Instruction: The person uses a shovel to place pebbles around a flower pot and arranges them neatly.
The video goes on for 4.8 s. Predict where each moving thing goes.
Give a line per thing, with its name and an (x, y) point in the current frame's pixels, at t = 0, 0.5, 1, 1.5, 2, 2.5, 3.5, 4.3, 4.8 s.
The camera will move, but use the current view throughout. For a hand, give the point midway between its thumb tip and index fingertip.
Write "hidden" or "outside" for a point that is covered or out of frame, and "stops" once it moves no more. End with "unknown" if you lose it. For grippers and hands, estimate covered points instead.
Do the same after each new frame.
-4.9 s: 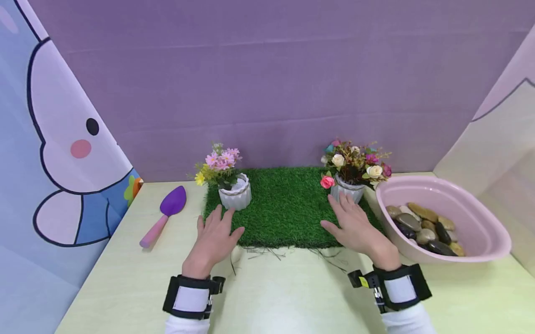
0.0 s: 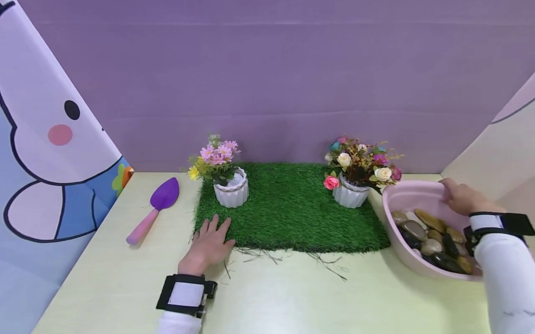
pink plastic basin: hidden hidden hidden (447, 262) (436, 274) (418, 278) (374, 270) (340, 276) (317, 280)

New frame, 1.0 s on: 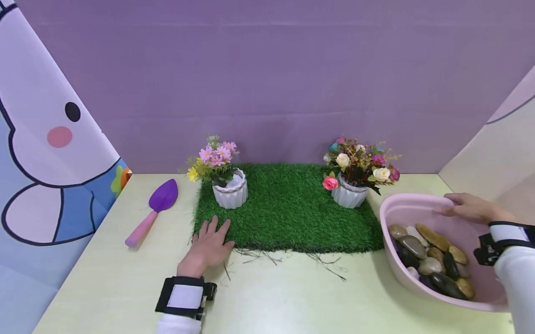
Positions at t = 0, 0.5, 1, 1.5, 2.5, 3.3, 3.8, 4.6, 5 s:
pink plastic basin: hidden (445, 261) (435, 274) (418, 278) (373, 270) (340, 276) (317, 281) (312, 280) (303, 278)

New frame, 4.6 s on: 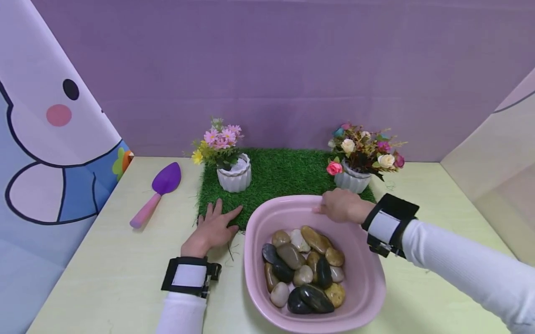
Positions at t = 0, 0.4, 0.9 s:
pink plastic basin: (314, 263) (307, 262) (304, 258)

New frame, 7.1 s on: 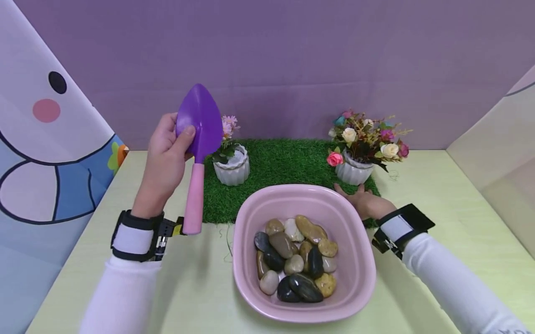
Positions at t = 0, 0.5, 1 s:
purple shovel with pink handle: (199, 158) (232, 172) (249, 174)
left hand: (194, 125) (228, 139) (245, 143)

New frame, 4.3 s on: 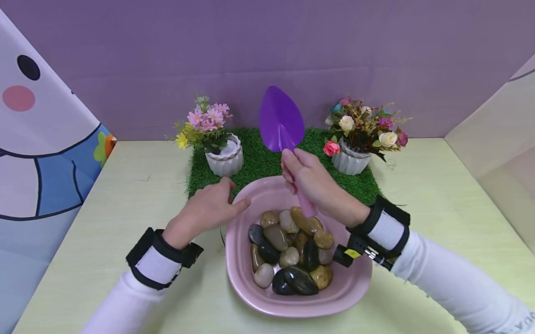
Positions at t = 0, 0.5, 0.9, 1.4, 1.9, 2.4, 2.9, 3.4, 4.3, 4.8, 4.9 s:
purple shovel with pink handle: (289, 155) (290, 157) (290, 163) (288, 164) (286, 156) (310, 169) (341, 172) (342, 193) (341, 207) (331, 206) (330, 206)
long tan pebble: (303, 220) (303, 220) (303, 220) (303, 220) (303, 220) (303, 220) (303, 220) (303, 220) (294, 222) (290, 220) (290, 220)
left hand: (241, 193) (244, 205) (245, 204) (247, 201) (245, 198) stops
right hand: (281, 161) (283, 164) (282, 169) (279, 173) (276, 167) (309, 173) (339, 171) (335, 189) (338, 205) (329, 208) (327, 209)

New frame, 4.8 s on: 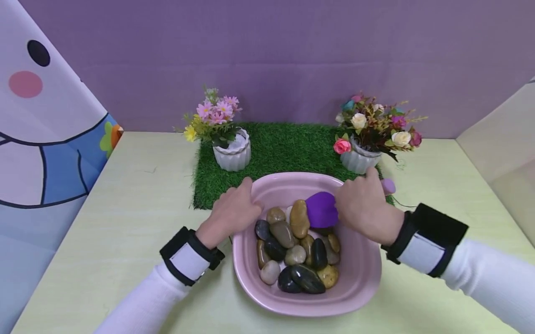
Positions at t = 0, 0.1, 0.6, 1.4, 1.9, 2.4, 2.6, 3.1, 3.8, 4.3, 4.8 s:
purple shovel with pink handle: (340, 205) (339, 205) (328, 207) (319, 212) (319, 215) (322, 216) (322, 215) (322, 217) (306, 206) (305, 223) (308, 234)
long tan pebble: (299, 218) (299, 218) (291, 213) (288, 217) (287, 221) (291, 219) (290, 221) (271, 276) stops
white pebble: (288, 213) (288, 213) hidden hidden (286, 208) (289, 205) (288, 206) (288, 219) (269, 233) (268, 246) (278, 256)
right hand: (338, 207) (336, 208) (326, 207) (318, 213) (318, 216) (320, 216) (320, 215) (321, 216) (304, 206) (302, 217) (308, 230)

